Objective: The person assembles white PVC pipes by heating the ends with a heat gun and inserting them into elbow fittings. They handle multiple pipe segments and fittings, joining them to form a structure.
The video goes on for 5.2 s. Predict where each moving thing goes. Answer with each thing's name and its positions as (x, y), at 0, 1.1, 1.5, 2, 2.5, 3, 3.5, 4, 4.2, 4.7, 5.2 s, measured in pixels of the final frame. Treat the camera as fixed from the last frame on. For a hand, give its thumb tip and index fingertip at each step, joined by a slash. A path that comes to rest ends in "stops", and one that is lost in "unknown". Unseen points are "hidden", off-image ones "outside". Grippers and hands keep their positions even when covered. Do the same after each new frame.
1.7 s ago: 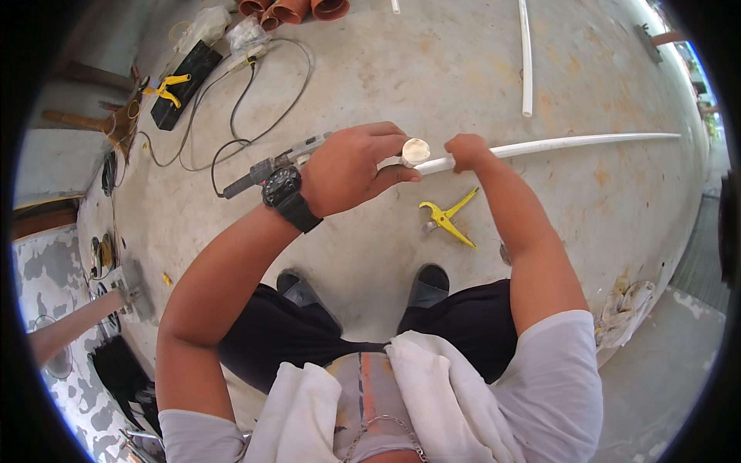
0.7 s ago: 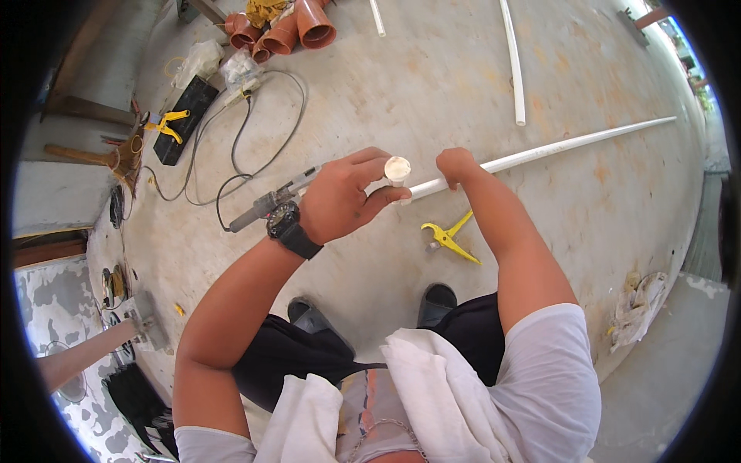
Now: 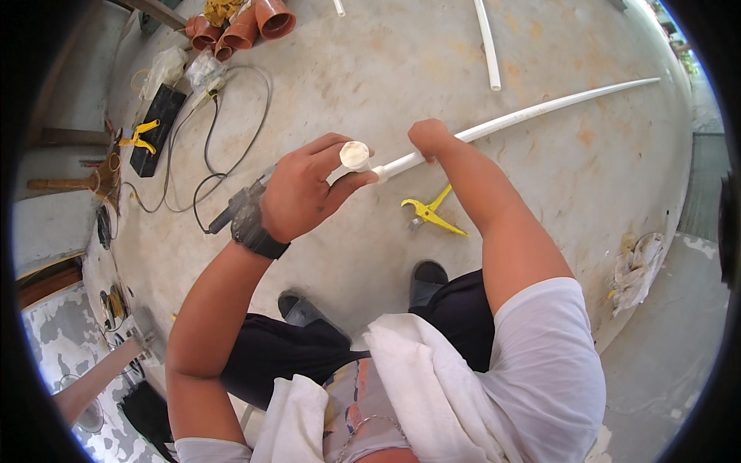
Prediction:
left hand: (371, 179)/(366, 157) (370, 174)/(369, 153) (371, 174)/(368, 152) (370, 175)/(370, 150) (375, 187)/(369, 149) (368, 177)/(361, 139) (354, 170)/(351, 154) (351, 171)/(351, 153) (361, 169)/(358, 153) (379, 177)/(362, 144) (376, 168)/(370, 148)

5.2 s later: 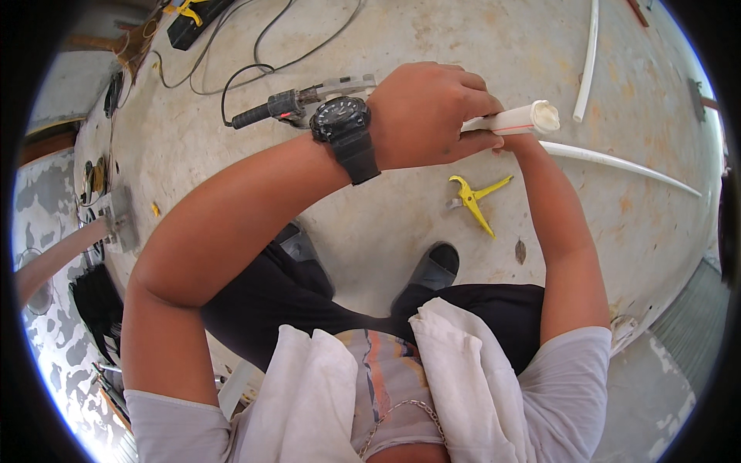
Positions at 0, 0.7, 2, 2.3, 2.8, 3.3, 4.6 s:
L-shaped white PVC pipe assembly with elbow: (553, 149) (553, 149) (538, 138) (534, 137) (541, 141) (541, 142) (531, 143)
left hand: (488, 139)/(492, 115) (457, 136)/(467, 98) (341, 126)/(335, 108) (347, 124)/(341, 107) (344, 127)/(336, 110) (339, 127)/(332, 108) (447, 135)/(428, 137)
right hand: (493, 148)/(491, 129) (499, 150)/(497, 133) (485, 133)/(481, 131) (488, 137)/(485, 133) (492, 143)/(487, 135) (490, 142)/(485, 133) (431, 83)/(443, 91)

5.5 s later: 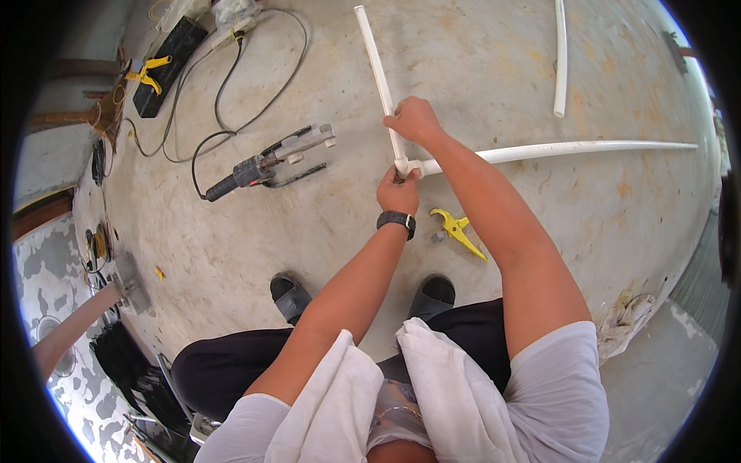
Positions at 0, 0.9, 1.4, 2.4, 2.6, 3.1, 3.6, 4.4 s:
L-shaped white PVC pipe assembly with elbow: (505, 154) (506, 161) (501, 162) (486, 213) (486, 213) (486, 213) (486, 213) (491, 205)
left hand: (416, 170)/(402, 165) (418, 169)/(402, 162) (418, 167)/(400, 159) (337, 157)/(330, 153) (170, 101)/(168, 120) (201, 110)/(206, 120) (195, 131)/(195, 145) (198, 141)/(204, 138)
right hand: (384, 123)/(401, 125) (388, 126)/(404, 123) (387, 127)/(404, 122) (470, 120)/(476, 116) (485, 127)/(488, 123) (532, 134)/(535, 139) (531, 149)/(532, 150) (510, 147)/(517, 140)

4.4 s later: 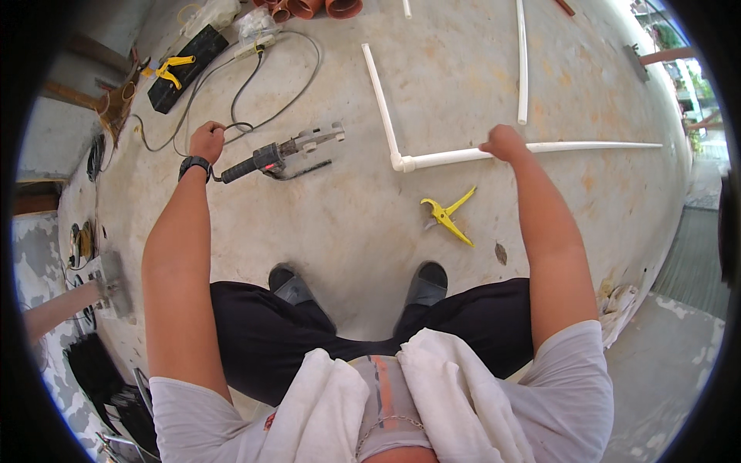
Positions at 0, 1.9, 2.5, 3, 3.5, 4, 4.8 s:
L-shaped white PVC pipe assembly with elbow: (477, 153) (500, 160) (522, 153) (520, 151) (521, 150) stops
left hand: (218, 130)/(222, 129) (387, 130)/(416, 80) (445, 182)/(460, 157) (435, 164)/(445, 145) (435, 165)/(450, 146) (438, 163)/(450, 144) (444, 167)/(449, 146)
right hand: (486, 150)/(491, 145) (449, 172)/(447, 174) (445, 169)/(444, 171) stops

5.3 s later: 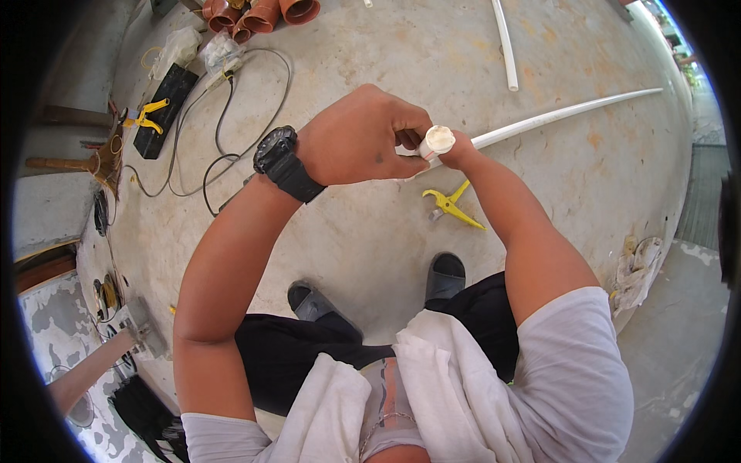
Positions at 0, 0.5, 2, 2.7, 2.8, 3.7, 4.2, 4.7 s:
L-shaped white PVC pipe assembly with elbow: (493, 137) (492, 135) (504, 137) (500, 138) (499, 138) (495, 138) (496, 137) (509, 133)
left hand: (420, 167)/(421, 141) (418, 165)/(420, 139) (438, 118)/(438, 139) (442, 127)/(441, 145) (443, 130)/(441, 144) (427, 170)/(420, 152) (426, 168)/(421, 149) (434, 166)/(415, 151)

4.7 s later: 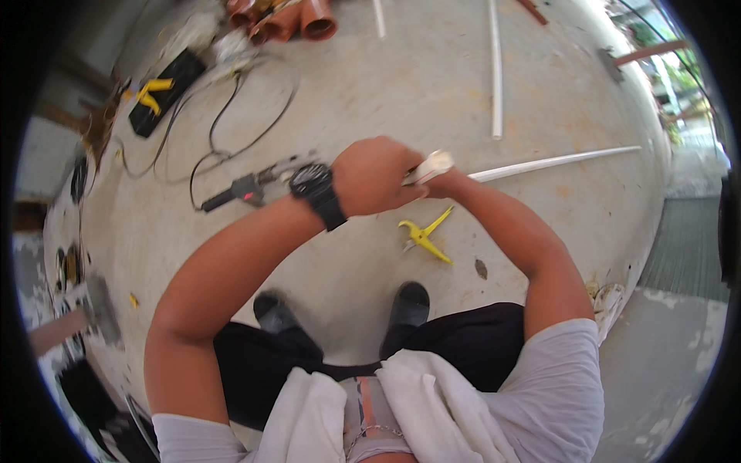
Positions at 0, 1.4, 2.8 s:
L-shaped white PVC pipe assembly with elbow: (489, 175) (492, 171) (502, 159)
left hand: (421, 194)/(406, 178) (423, 200)/(421, 178) (341, 214)/(335, 206)
right hand: (420, 192)/(417, 183) (387, 201)/(382, 183) (467, 179)/(465, 168)

